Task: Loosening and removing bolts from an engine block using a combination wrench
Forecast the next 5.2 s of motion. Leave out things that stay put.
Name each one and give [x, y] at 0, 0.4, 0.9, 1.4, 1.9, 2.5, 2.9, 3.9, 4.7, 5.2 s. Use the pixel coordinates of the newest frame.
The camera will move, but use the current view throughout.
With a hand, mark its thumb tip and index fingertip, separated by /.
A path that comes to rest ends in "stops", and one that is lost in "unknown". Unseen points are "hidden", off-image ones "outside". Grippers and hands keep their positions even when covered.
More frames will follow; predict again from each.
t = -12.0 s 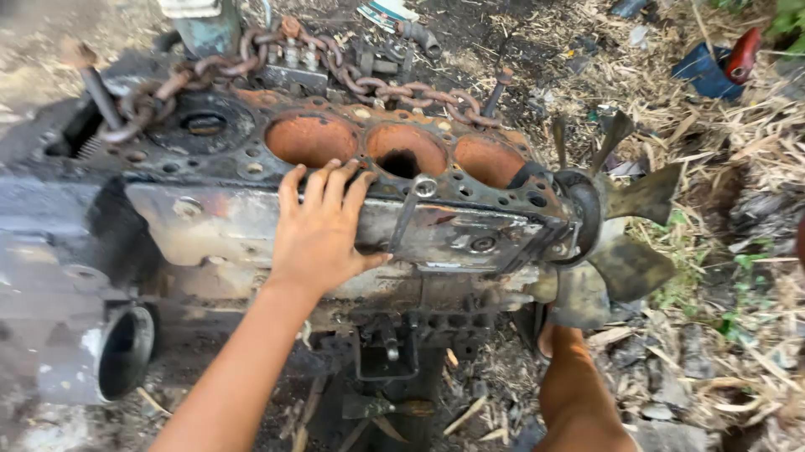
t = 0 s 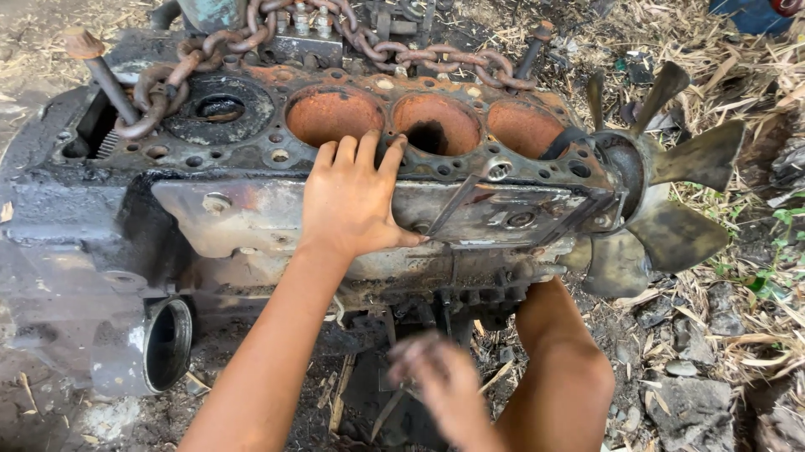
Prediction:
silver offset ring wrench: [458, 201] [458, 201] [458, 201] [458, 201] [458, 201] [458, 201] [415, 219] stops
left hand: [417, 239]/[392, 133] [419, 244]/[395, 137] [417, 243]/[396, 140] [421, 240]/[401, 145] [420, 239]/[399, 152] [418, 243]/[396, 148] [421, 250]/[398, 174] [423, 250]/[410, 146] [442, 253]/[422, 152] [399, 214]/[398, 187]
right hand: [436, 329]/[419, 328] [540, 113]/[475, 129] [770, 44]/[611, 32] [684, 48]/[590, 58] [559, 86]/[509, 107] [556, 146]/[543, 74] [377, 114]/[351, 165] [428, 245]/[490, 190] [426, 240]/[477, 181] [422, 243]/[478, 186]

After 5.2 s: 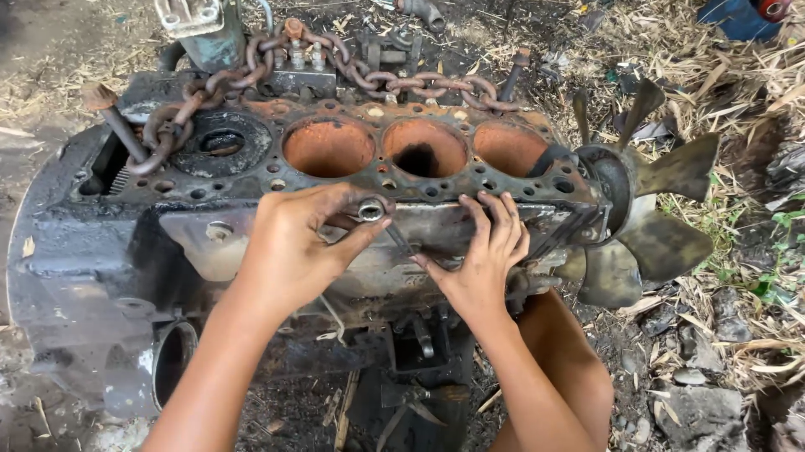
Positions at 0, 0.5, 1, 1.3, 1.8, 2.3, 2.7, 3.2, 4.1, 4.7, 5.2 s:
silver offset ring wrench: [394, 234] [391, 234] [372, 251] [363, 258] [352, 269] [349, 267] [379, 238] [372, 258] [363, 284] [356, 250] [370, 247]
left hand: [375, 231]/[372, 205] [377, 226]/[364, 215] [394, 217]/[389, 211] [388, 213]/[376, 230] [362, 279]/[325, 288] [360, 272]/[322, 273] [373, 231]/[361, 249] [413, 214]/[396, 229] [371, 289]/[348, 297] [365, 263]/[329, 263] [431, 209]/[414, 216]

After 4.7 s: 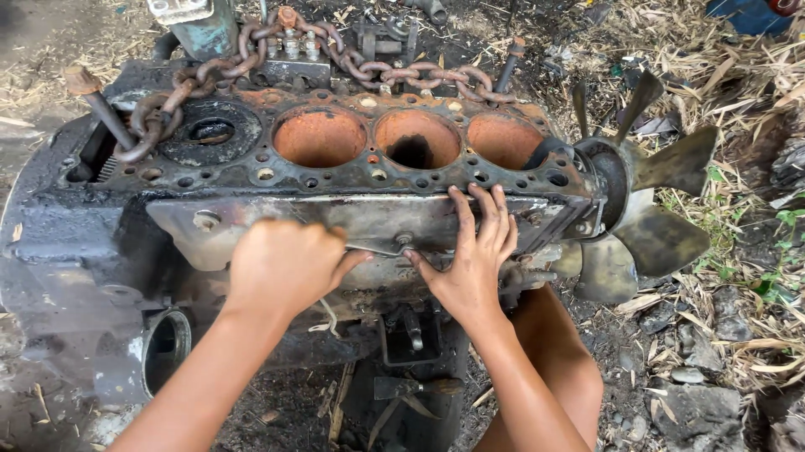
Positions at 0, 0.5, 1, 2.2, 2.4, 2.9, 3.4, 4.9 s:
silver offset ring wrench: [346, 245] [360, 242] [375, 238] [363, 283] [348, 297] [355, 244] [336, 249] [394, 277]
left hand: [354, 258]/[318, 257] [421, 204]/[404, 211] [360, 236]/[346, 242] [327, 318]/[346, 288] [303, 325]/[329, 292] [341, 250]/[342, 234] [309, 255]/[287, 251] [408, 287]/[399, 251]
right hand: [407, 251]/[449, 188] [411, 250]/[452, 194] [405, 249]/[450, 190] [405, 254]/[449, 192] [400, 267]/[447, 190] [404, 257]/[446, 192] [403, 251]/[450, 196] [395, 297]/[393, 291]

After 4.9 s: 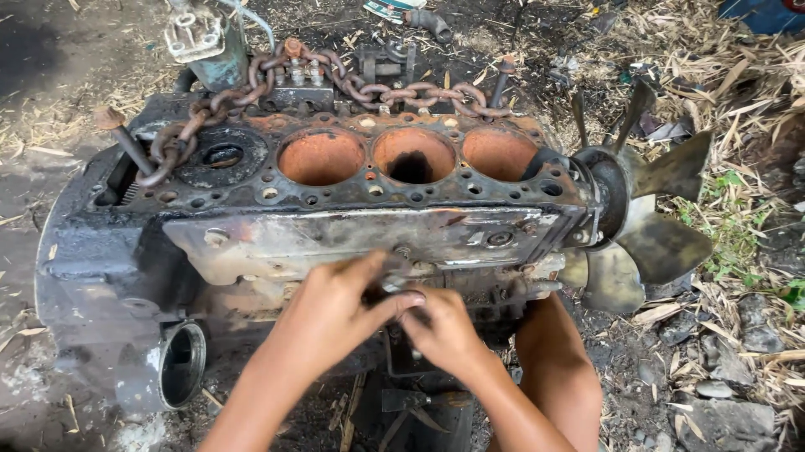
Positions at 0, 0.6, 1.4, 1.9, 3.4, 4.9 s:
silver offset ring wrench: [395, 286] [458, 249] [470, 249] [465, 254] [351, 259] [341, 250]
left hand: [406, 294]/[398, 261] [391, 272]/[373, 179] [394, 265]/[371, 182] [395, 269]/[370, 181] [364, 254]/[381, 188] [380, 260]/[381, 189]
right hand: [399, 307]/[396, 300] [453, 251]/[453, 245] [474, 249]/[473, 240] [477, 248]/[475, 242] [360, 273]/[348, 277] [369, 262]/[369, 250]

